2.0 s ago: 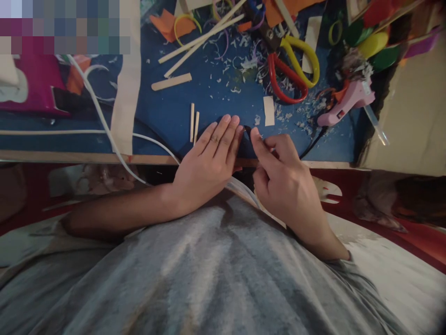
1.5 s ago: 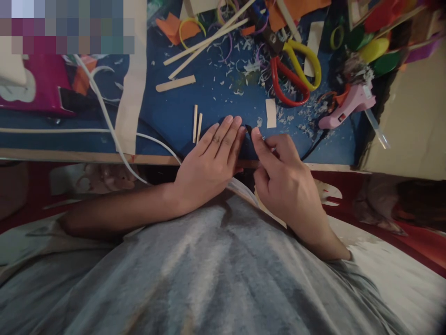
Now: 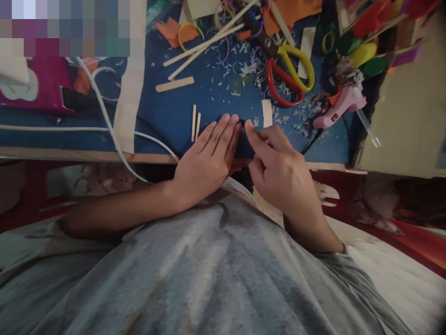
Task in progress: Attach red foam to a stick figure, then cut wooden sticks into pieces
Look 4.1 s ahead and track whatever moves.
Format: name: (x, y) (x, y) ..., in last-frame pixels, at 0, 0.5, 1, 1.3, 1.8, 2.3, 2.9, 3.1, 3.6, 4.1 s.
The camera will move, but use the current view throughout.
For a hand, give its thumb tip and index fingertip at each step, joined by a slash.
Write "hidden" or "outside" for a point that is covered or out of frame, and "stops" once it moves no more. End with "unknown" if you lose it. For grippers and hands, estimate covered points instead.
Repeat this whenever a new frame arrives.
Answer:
red utility knife: (245, 128) (250, 136) (246, 131) (246, 129) (246, 128) (244, 125) (248, 134) (248, 133) (242, 121) (248, 135)
left hand: (235, 158)/(242, 124) (237, 162)/(244, 125) (240, 157)/(247, 114) (234, 152)/(243, 112) (238, 155)/(244, 113) (240, 166)/(244, 120) (234, 161)/(240, 126) (232, 158)/(241, 125) (234, 156)/(245, 120) (236, 161)/(239, 118)
right hand: (258, 156)/(238, 124) (263, 165)/(244, 132) (256, 158)/(237, 124) (259, 157)/(238, 124) (256, 156)/(241, 123) (255, 153)/(242, 120) (260, 162)/(243, 126) (260, 162)/(244, 126) (253, 150)/(237, 115) (259, 164)/(243, 130)

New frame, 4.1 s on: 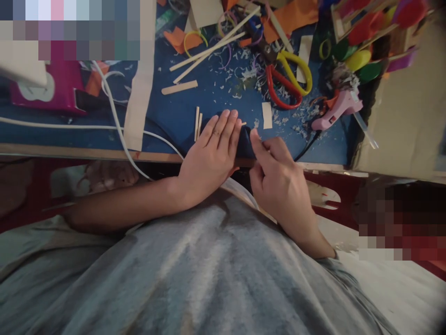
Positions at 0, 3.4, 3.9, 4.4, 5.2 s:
scissors with red and yellow handles: (272, 58) hidden (276, 66) (277, 63) (274, 67)
red utility knife: (249, 136) (271, 120) stops
thin wooden stick piece: hidden (215, 22) (220, 4) (227, 11) (229, 11)
left hand: (236, 161)/(240, 120) (231, 24)/(226, 25) (233, 4)/(231, 14) (229, 13)/(233, 25) outside/(230, 53)

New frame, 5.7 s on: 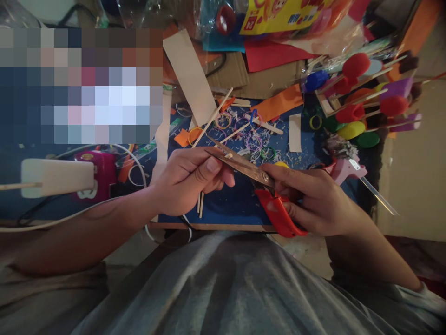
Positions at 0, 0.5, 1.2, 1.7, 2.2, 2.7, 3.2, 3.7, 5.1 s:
scissors with red and yellow handles: (266, 180) (268, 176) (269, 180) (283, 175) (266, 188) (263, 183) (263, 181) stops
thin wooden stick piece: (223, 160) (224, 155) (221, 158) (222, 153) (229, 165) (235, 169) (234, 167) stops
left hand: (237, 165)/(231, 189) (229, 156)/(226, 175) (238, 162)/(216, 203) (238, 158)/(219, 186) (246, 170)/(237, 186) (244, 173)/(237, 187) (249, 171)/(231, 189) (242, 175)/(239, 187) (235, 171)/(239, 193)
right hand: (270, 202)/(252, 164) (272, 197)/(251, 164) (271, 203)/(250, 171) (287, 216)/(268, 186) (256, 232)/(244, 182) (248, 208)/(247, 183) (248, 204)/(245, 182) (250, 204)/(248, 182) (251, 206)/(249, 181)

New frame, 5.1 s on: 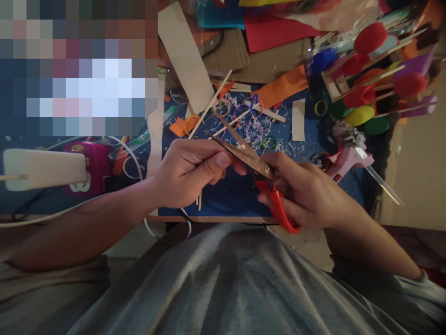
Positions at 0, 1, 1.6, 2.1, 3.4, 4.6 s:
scissors with red and yellow handles: (267, 171) (269, 177) (268, 173) (269, 173) (269, 173) (273, 181)
left hand: (233, 158)/(238, 183) (243, 159)/(233, 185) (239, 167)/(238, 183) (242, 169)/(238, 181) (237, 163)/(238, 182) (237, 163)/(239, 181)
right hand: (251, 197)/(249, 171) (255, 203)/(249, 180) (255, 198)/(251, 177) (257, 196)/(254, 177) (255, 200)/(253, 178) (269, 215)/(250, 191)

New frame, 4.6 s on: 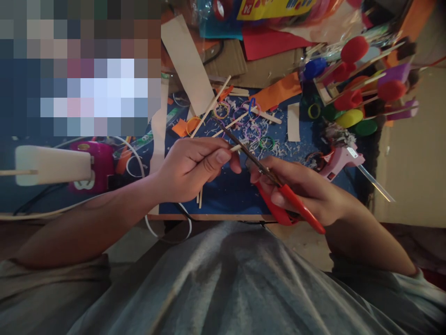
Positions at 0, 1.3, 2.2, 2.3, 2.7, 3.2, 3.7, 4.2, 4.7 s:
scissors with red and yellow handles: (270, 176) (278, 159) (264, 170) (264, 170) (262, 168) (262, 164) (262, 163) (262, 162) (265, 169)
thin wooden stick piece: (233, 149) (230, 141) (240, 158) (240, 159) (240, 159) (237, 160) (238, 161) (237, 161) (237, 157)
left hand: (237, 157)/(239, 176) (234, 146)/(228, 172) (244, 168)/(242, 177) (242, 166)/(242, 176) (243, 163)/(238, 176) (242, 160)/(239, 178) (240, 160)/(240, 177) (240, 159)/(239, 178) (237, 159)/(237, 170)
right hand: (267, 207)/(249, 186) (258, 188)/(260, 164) (248, 202)/(255, 175) (249, 198)/(258, 178) (257, 184)/(258, 174) (263, 180)/(260, 167) (265, 174)/(263, 164) (264, 174)/(263, 164) (265, 192)/(272, 179)

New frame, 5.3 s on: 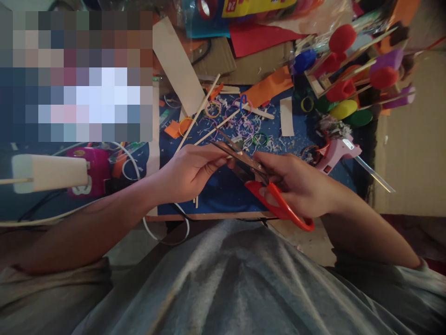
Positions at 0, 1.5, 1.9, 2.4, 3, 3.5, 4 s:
scissors with red and yellow handles: (261, 172) (257, 163) (259, 161) (260, 160) (260, 164) (260, 164) (260, 171)
thin wooden stick piece: (231, 156) (227, 155) (225, 153) (221, 144) (224, 150) stops
left hand: (228, 158)/(231, 173) (230, 159)/(230, 177) (228, 153)/(226, 176) (223, 147)/(222, 171) (227, 155)/(225, 176) (227, 156)/(229, 168) (227, 157)/(231, 171)
right hand: (250, 198)/(260, 184) (254, 182)/(258, 171) (252, 182)/(254, 169) (250, 178)/(261, 170) (250, 179)/(260, 175) (253, 179)/(260, 174) (249, 186)/(264, 185)

